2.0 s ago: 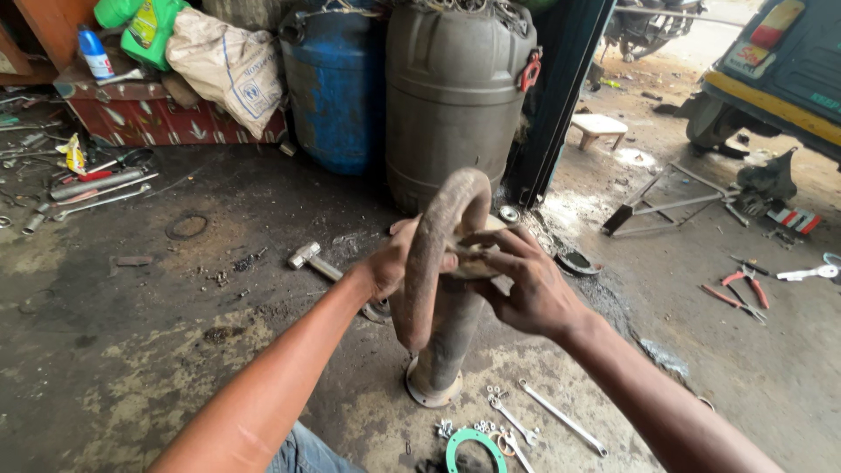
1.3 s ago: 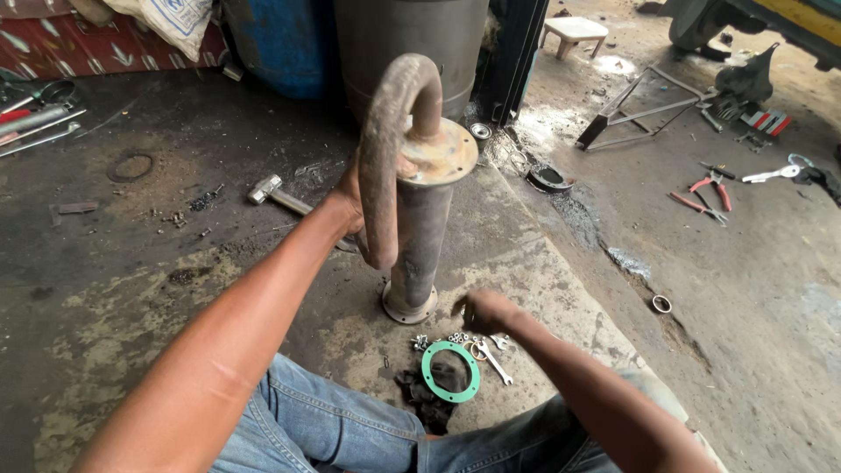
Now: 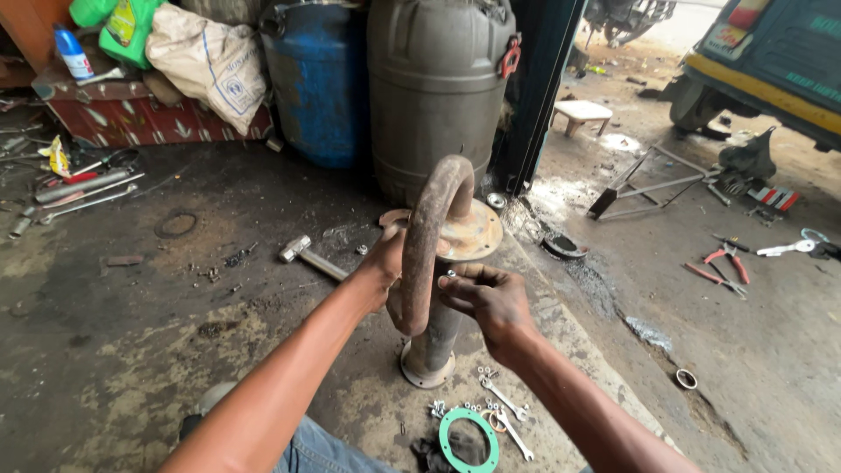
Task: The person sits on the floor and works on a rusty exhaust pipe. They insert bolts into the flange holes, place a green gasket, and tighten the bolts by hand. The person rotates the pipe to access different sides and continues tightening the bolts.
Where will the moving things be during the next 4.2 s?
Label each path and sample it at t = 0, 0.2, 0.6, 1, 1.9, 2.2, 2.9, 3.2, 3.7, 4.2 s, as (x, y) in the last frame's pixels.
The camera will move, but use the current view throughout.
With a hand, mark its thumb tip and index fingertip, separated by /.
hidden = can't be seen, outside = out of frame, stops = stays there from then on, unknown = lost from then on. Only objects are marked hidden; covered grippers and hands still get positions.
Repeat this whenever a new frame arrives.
right hand: (449, 277)/(448, 273) (444, 270)/(443, 268) (440, 271)/(446, 276) (440, 269)/(445, 272) (449, 267)/(449, 267) (449, 267)/(449, 270) (446, 270)/(447, 269) (443, 270)/(449, 271) (452, 265)/(495, 262) (452, 273)/(492, 245)

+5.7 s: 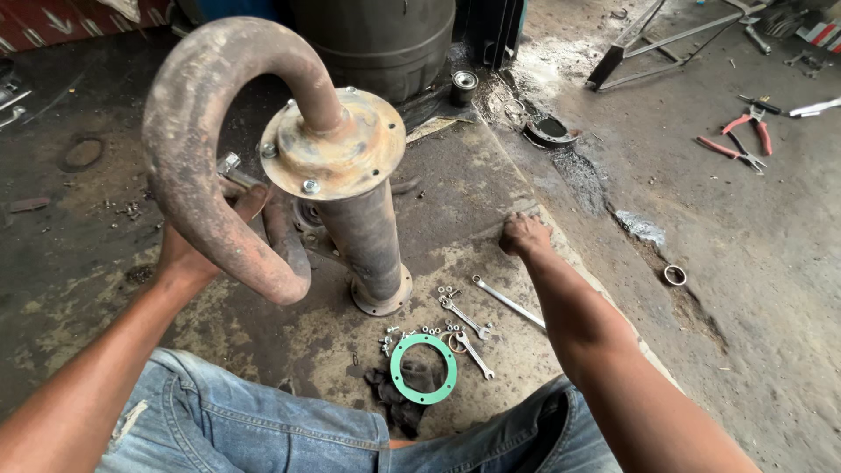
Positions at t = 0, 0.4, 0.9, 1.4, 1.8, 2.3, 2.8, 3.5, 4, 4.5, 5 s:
rusty exhaust pipe with muffler: (350, 204) (372, 199) (385, 238) (329, 227) (326, 197) (338, 180) stops
left hand: (261, 195)/(252, 205) (300, 195)/(274, 186) (347, 204)/(332, 116) (346, 191)/(355, 95) (368, 162)/(289, 57) (368, 118)/(311, 57) (369, 119)/(314, 61) stops
right hand: (510, 230)/(511, 217) (476, 227)/(468, 225) (404, 257)/(405, 245) (367, 216)/(369, 219) (406, 153)/(395, 164) (381, 149)/(377, 145) (368, 149)/(374, 145) (366, 152)/(373, 146) (376, 140)/(373, 140) (373, 145)/(375, 140) (378, 133)/(375, 139)

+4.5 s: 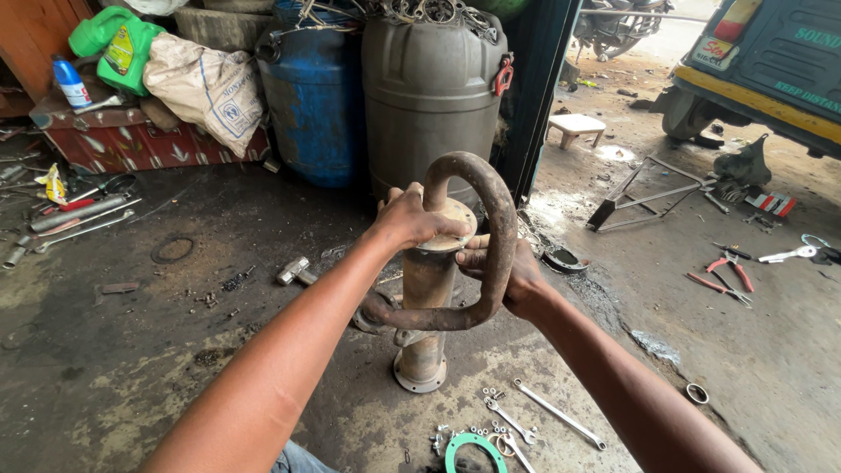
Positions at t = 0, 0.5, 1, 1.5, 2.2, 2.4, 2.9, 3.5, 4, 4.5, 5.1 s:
rusty exhaust pipe with muffler: (428, 276) (428, 277) (431, 274) (432, 272) (455, 288) (451, 298) (455, 279) (436, 262) (439, 265) stops
left hand: (464, 236)/(423, 200) (464, 236)/(421, 199) (466, 235)/(420, 197) (465, 234)/(421, 195) (470, 217)/(462, 209) (459, 210)/(452, 209) (356, 162)/(412, 186) (379, 239)/(401, 196) (384, 240)/(409, 197) (384, 243)/(408, 199) (392, 220)/(364, 173)
right hand: (467, 252)/(466, 249) (472, 244)/(467, 248) (482, 245)/(483, 242) (493, 259)/(475, 266) (397, 301)/(397, 289) (455, 402)/(449, 392) (445, 435)/(457, 429) (493, 263)/(483, 274) (467, 233)/(467, 242) (461, 247)/(463, 236) (496, 269)/(473, 242)

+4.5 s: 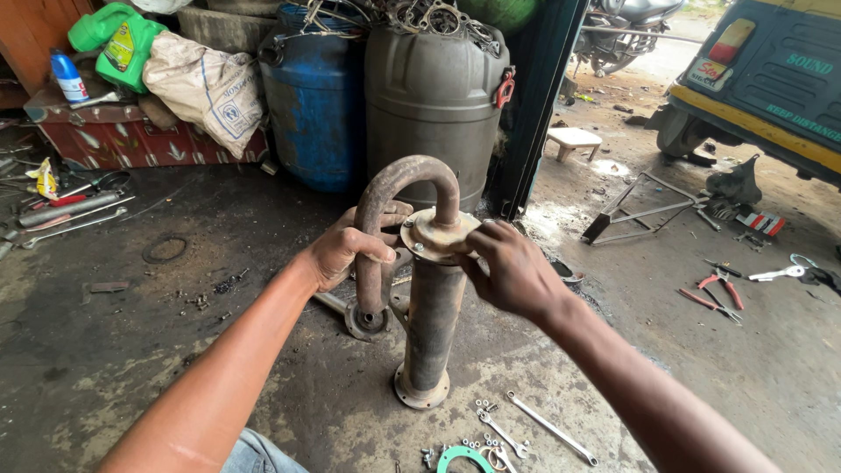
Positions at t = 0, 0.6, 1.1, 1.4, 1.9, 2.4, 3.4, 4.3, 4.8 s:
rusty exhaust pipe with muffler: (435, 279) (440, 282) (441, 292) (448, 289) (444, 283) (442, 285) (436, 280) stops
left hand: (382, 255)/(407, 210) (390, 232)/(363, 183) (444, 307)/(454, 252) (450, 316)/(456, 249) (453, 313)/(454, 245) (433, 291)/(459, 243) (434, 288)/(454, 241) (432, 284)/(455, 241) (429, 283)/(454, 240)
right hand: (459, 260)/(461, 248) (494, 282)/(471, 255) (504, 315)/(495, 279) (493, 427)/(479, 419) (465, 450)/(476, 446) (474, 308)/(472, 306) (452, 266)/(485, 267) (465, 261)/(492, 261) (454, 267)/(482, 242)

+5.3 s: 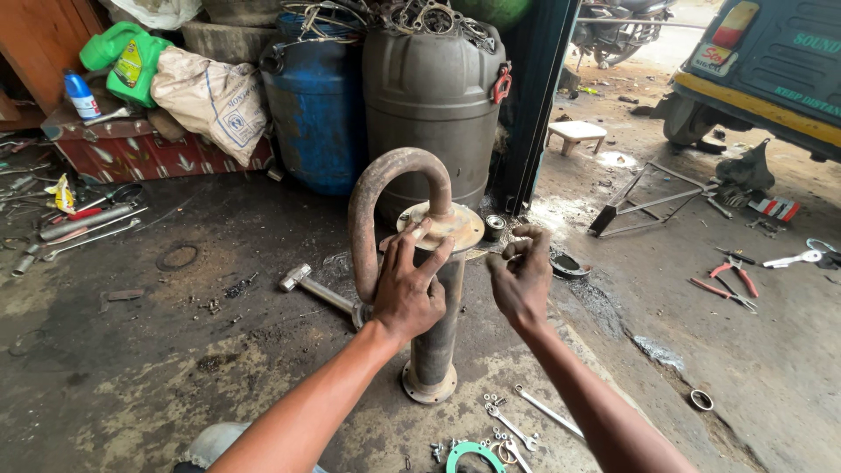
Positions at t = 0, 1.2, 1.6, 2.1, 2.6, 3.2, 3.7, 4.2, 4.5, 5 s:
rusty exhaust pipe with muffler: (438, 273) (438, 270) (435, 272) (425, 272) (424, 269) (421, 264) (422, 268) stops
left hand: (428, 280)/(451, 236) (465, 261)/(453, 225) (431, 257)/(438, 222) (444, 264)/(433, 212) (450, 250)/(439, 218) (456, 196)/(406, 184) (451, 206)/(412, 199) (454, 227)/(409, 192) stops
right hand: (491, 256)/(518, 229) (463, 421)/(464, 408) (440, 462)/(440, 451) (453, 407)/(443, 406) (471, 231)/(468, 226) (455, 228)/(453, 229) (497, 250)/(463, 232) (488, 323)/(478, 305) (497, 428)/(485, 415) (488, 440)/(486, 439)

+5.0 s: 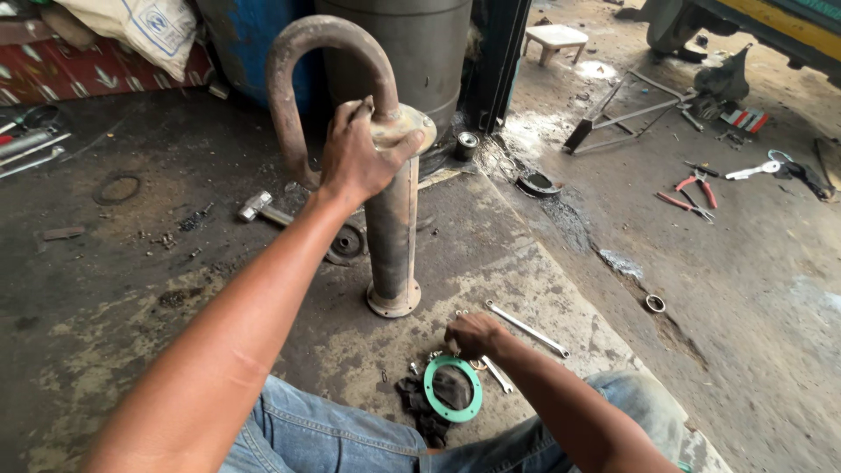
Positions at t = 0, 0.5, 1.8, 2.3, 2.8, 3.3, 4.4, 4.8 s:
right hand: (460, 347)/(458, 346) (462, 350)/(451, 344) (421, 165)/(417, 161) (417, 167)/(418, 164) (418, 165)/(420, 165) (418, 162)/(418, 164) (427, 176)/(457, 134) (420, 171)/(446, 140)

